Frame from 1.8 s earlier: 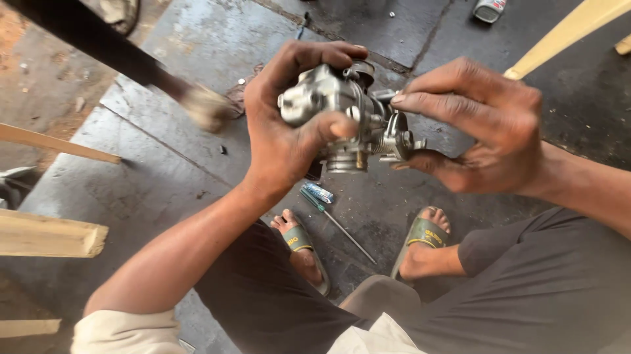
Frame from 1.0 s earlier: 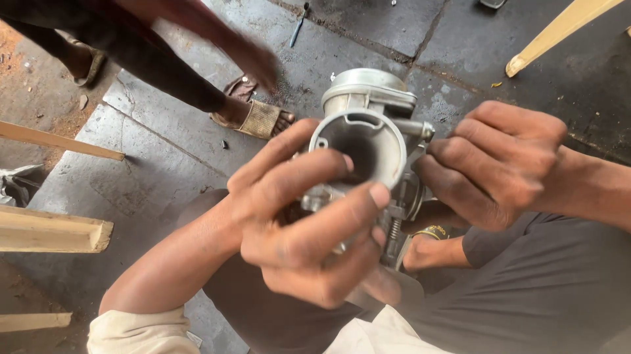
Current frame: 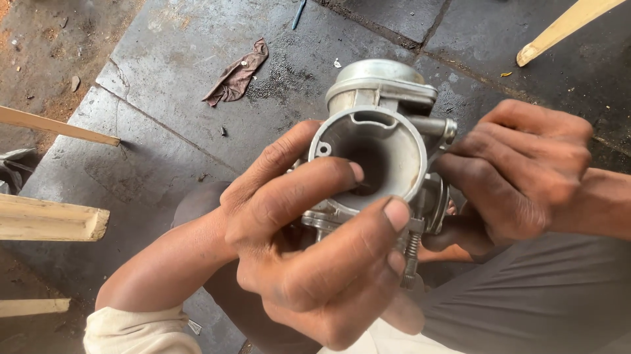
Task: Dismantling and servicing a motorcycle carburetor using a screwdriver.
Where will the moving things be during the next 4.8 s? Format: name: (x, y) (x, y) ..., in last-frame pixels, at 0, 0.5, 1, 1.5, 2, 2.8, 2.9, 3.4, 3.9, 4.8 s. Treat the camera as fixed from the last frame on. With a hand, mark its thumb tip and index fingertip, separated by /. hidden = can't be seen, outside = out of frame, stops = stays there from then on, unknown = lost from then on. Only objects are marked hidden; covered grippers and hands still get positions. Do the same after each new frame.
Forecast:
silver metal carburetor: (375, 169) (365, 160) (355, 124) (394, 115) (392, 127) (386, 123) (382, 123) (391, 119) (399, 120) (379, 114)
left hand: (426, 233)/(392, 252) (430, 252)/(380, 231) (384, 125)/(353, 64) (343, 64)/(371, 41) (338, 89)/(368, 53) (349, 86)/(374, 54) (351, 86)/(376, 53) (385, 101)/(394, 42) (389, 111)/(396, 42) (366, 109)/(372, 33)
right hand: (411, 235)/(445, 159) (407, 223)/(437, 151) (419, 196)/(431, 113) (451, 141)/(458, 61) (455, 177)/(447, 115) (431, 158)/(446, 102) (431, 153)/(441, 110) (464, 173)/(458, 87) (445, 160)/(463, 114) (430, 167)/(450, 84)

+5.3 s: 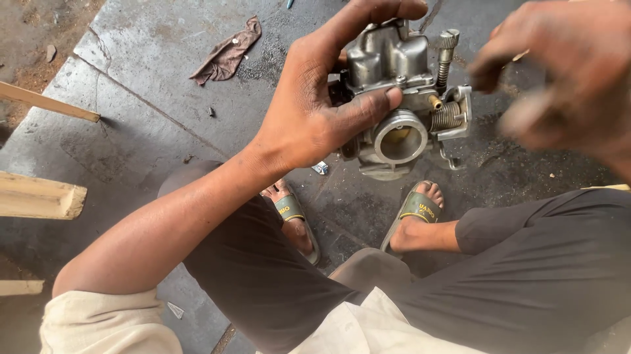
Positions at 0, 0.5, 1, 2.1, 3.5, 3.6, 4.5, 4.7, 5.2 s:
silver metal carburetor: (399, 103) (405, 110) (394, 106) (401, 109) (409, 103) (407, 100) (410, 123) (408, 106) (403, 108)
left hand: (391, 95)/(404, 14) (399, 110)/(413, 25) (377, 112)/(402, 25) (374, 110)/(402, 25) (385, 105)/(402, 20) (380, 100)/(398, 14) (413, 74)/(432, 36) (384, 66)/(409, 13) (400, 136)/(410, 59)
right hand: (465, 152)/(475, 73) (448, 164)/(475, 79) (434, 158)/(456, 89) (446, 148)/(457, 87) (478, 120)/(450, 98) (477, 109)/(429, 91) (448, 183)/(473, 94) (449, 144)/(481, 71) (436, 182)/(480, 90)

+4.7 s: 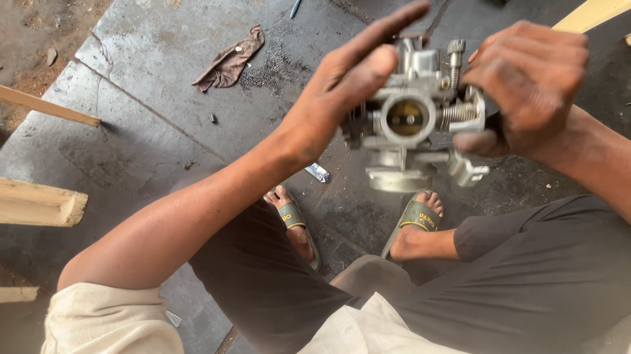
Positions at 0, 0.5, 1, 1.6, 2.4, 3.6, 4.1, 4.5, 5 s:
silver metal carburetor: (409, 113) (405, 114) (410, 114) (402, 98) (403, 98) (385, 99) (386, 106) (378, 100) (383, 101)
left hand: (388, 74)/(411, 27) (403, 138)/(412, 68) (406, 152)/(413, 72) (395, 152)/(403, 63) (403, 153)/(411, 58) (382, 108)/(388, 54) (391, 122)/(392, 66) (377, 117)/(386, 58) (382, 127)/(392, 61)
right hand: (448, 150)/(478, 83) (436, 185)/(477, 99) (444, 178)/(468, 98) (476, 130)/(436, 122) (480, 131)/(448, 123) (446, 153)/(445, 124) (404, 150)/(457, 108) (423, 152)/(427, 110) (423, 155)/(428, 108)

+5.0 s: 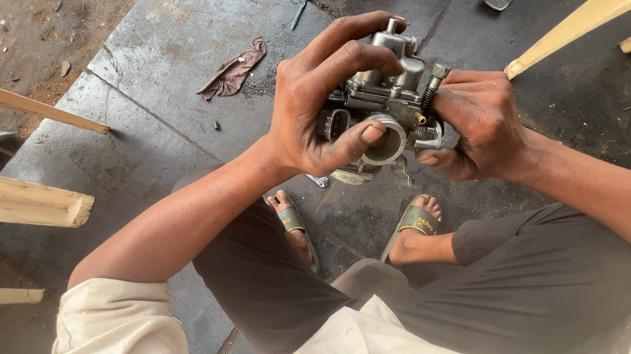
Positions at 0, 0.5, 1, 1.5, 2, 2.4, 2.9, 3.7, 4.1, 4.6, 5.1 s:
silver metal carburetor: (380, 108) (388, 114) (384, 114) (380, 106) (383, 107) (384, 108) (394, 96) (392, 91) (392, 81) (366, 62) (372, 38)
left hand: (378, 132)/(388, 70) (387, 156)/(402, 83) (386, 150)/(400, 80) (377, 137)/(391, 67) (381, 134)/(388, 72) (390, 103)/(389, 66) (397, 99)/(397, 52) (384, 60)/(391, 42) (380, 48)/(385, 19) outside/(366, 33) (318, 7)/outside
right hand: (418, 159)/(425, 115) (414, 169)/(433, 121) (433, 160)/(426, 148) (437, 142)/(401, 143) (442, 146)/(402, 138) (406, 155)/(444, 111) (446, 132)/(465, 111) (443, 114)/(459, 77) (473, 6)/(460, 52) (420, 95)/(423, 12) outside/(382, 30)

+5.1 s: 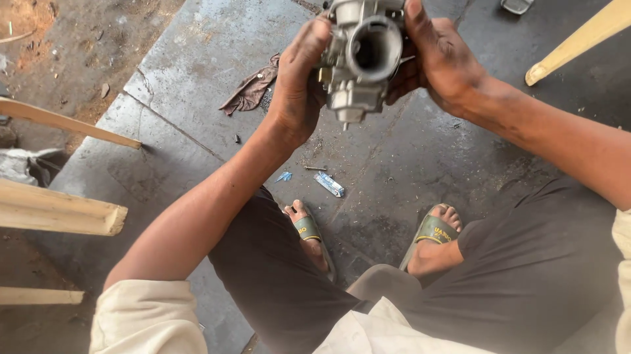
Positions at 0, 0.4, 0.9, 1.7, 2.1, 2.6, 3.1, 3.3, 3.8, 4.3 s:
silver metal carburetor: (361, 57) (347, 67) (355, 91) (358, 89) (358, 89) (359, 87) (356, 84) (357, 86) (361, 85) (321, 58)
left hand: (307, 34)/(340, 17) (320, 38)/(334, 38) (357, 60)/(348, 60) (364, 61)/(347, 55) (365, 64)/(346, 56) (366, 63)/(347, 54) (366, 63)/(344, 51) (366, 65)/(344, 52) (370, 67)/(348, 46) (310, 27)/(313, 28)
right hand: (418, 15)/(372, 49) (379, 75)/(377, 12) (373, 99)/(351, 31) (383, 83)/(359, 30) (378, 87)/(363, 29) (379, 90)/(360, 24) (377, 90)/(364, 25) (375, 90)/(362, 29) (376, 87)/(374, 40) (362, 144)/(361, 74)

